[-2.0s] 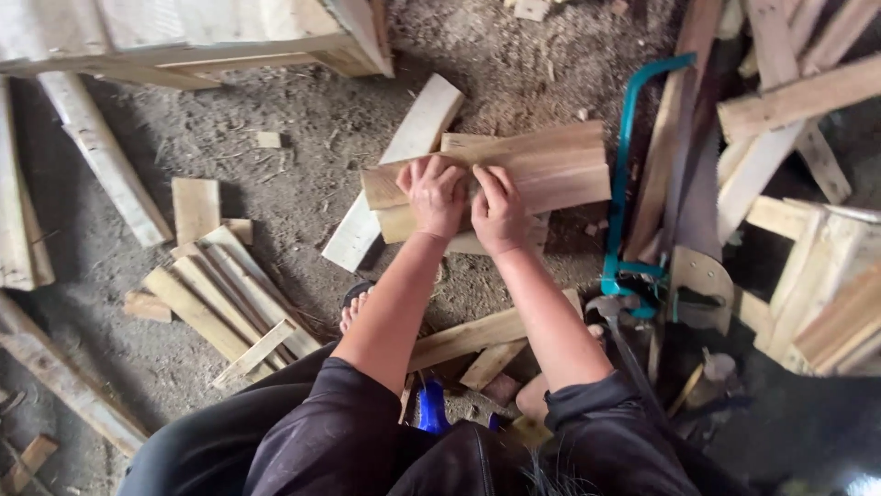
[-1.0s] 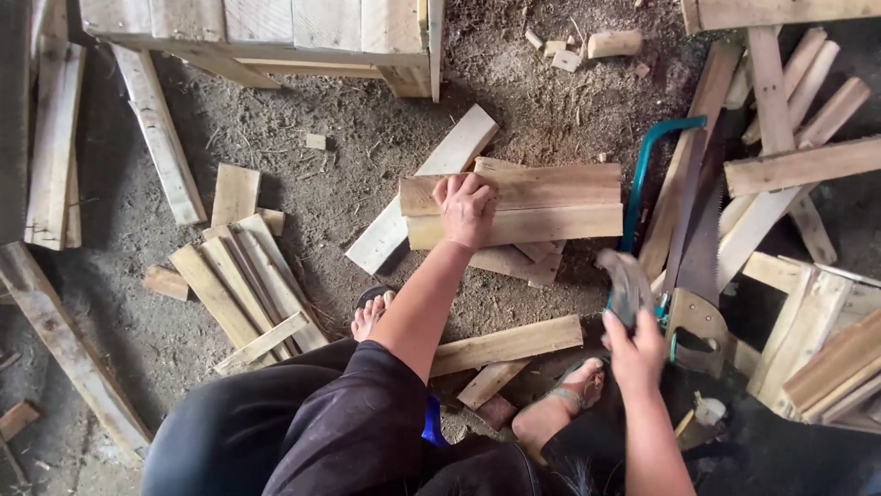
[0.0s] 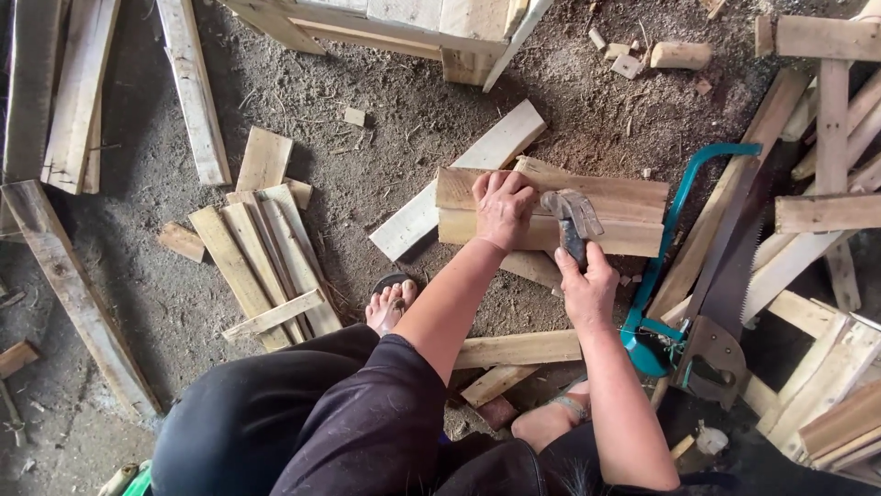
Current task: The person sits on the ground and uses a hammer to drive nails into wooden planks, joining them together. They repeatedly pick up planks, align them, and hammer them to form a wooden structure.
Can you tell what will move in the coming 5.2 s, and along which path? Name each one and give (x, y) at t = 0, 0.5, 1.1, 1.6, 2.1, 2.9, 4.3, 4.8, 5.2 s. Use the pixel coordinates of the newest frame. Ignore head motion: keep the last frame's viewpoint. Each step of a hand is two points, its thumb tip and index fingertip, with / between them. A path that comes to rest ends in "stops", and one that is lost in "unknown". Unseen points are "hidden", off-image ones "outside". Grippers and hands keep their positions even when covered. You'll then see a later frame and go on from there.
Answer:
claw hammer with black handle: (573, 241) (565, 240) (576, 235) (560, 237) (567, 250) (563, 245) (569, 237) (558, 231) (576, 282)
left hand: (536, 202)/(533, 201) (535, 197)/(532, 201) (528, 206)/(526, 190) (527, 201)/(523, 196) (524, 201)/(520, 198) (520, 196)/(519, 195) (517, 200)/(526, 165) (509, 189)/(520, 159) (508, 208)/(508, 170)
right hand: (557, 247)/(565, 263) (549, 243)/(560, 257) (555, 242)/(565, 262) (545, 246)/(555, 259) (548, 251)/(557, 266) (545, 248)/(555, 255) (545, 243)/(556, 250) (542, 238)/(551, 249) (559, 277)/(561, 298)

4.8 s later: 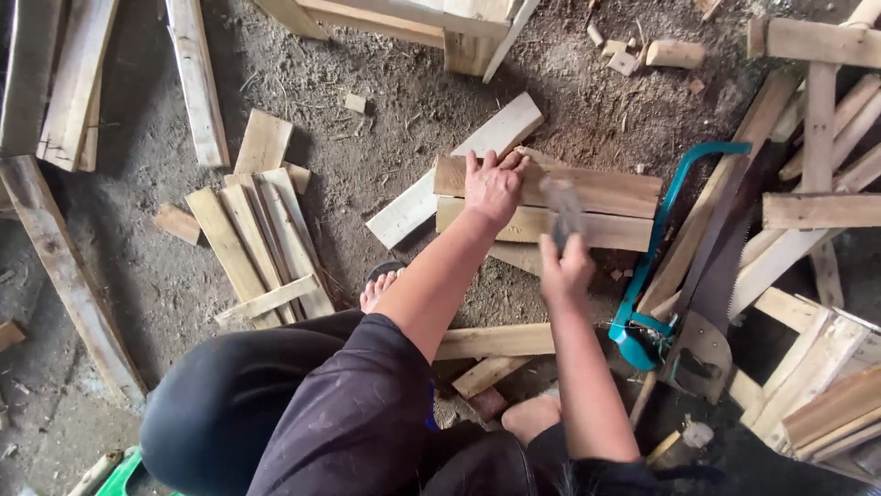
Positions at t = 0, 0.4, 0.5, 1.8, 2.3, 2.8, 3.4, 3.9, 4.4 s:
claw hammer with black handle: (564, 229) (579, 280) (579, 282) (628, 350) (613, 352) (618, 347) (611, 364) (611, 364) hidden
left hand: (515, 188)/(527, 159) (514, 207)/(514, 169) (513, 205)/(513, 175) (460, 291)/(459, 292) (503, 285)/(504, 275) (519, 298)/(516, 291) (557, 280)/(554, 280) (551, 259)/(549, 260) (468, 187)/(460, 192)
right hand: (548, 236)/(556, 248) (563, 276)/(565, 296) (563, 280)/(565, 302) (610, 354)/(620, 356) (598, 360)/(605, 364) (601, 353)/(607, 362) (554, 310)/(559, 302) (556, 270)/(556, 271) (566, 246)/(567, 247)

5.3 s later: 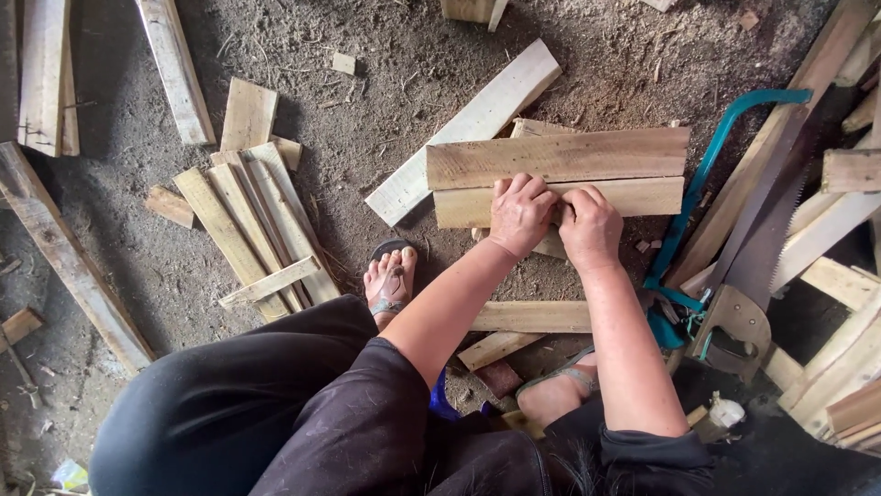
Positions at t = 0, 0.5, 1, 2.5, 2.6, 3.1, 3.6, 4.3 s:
claw hammer with black handle: hidden (647, 325) (666, 337) (599, 258) (598, 257) (593, 263) (586, 247) (591, 260)
left hand: (554, 204)/(551, 205) (562, 206)/(555, 212) (562, 213)/(554, 218) (552, 217)/(554, 183) (551, 217)/(553, 183) (546, 205)/(556, 181) stops
right hand: (566, 207)/(563, 203) (625, 313)/(653, 313) (647, 345)/(653, 352) (578, 277)/(614, 258) (578, 275)/(614, 256) (573, 275)/(605, 256) (577, 265)/(601, 248) (578, 271)/(603, 248)

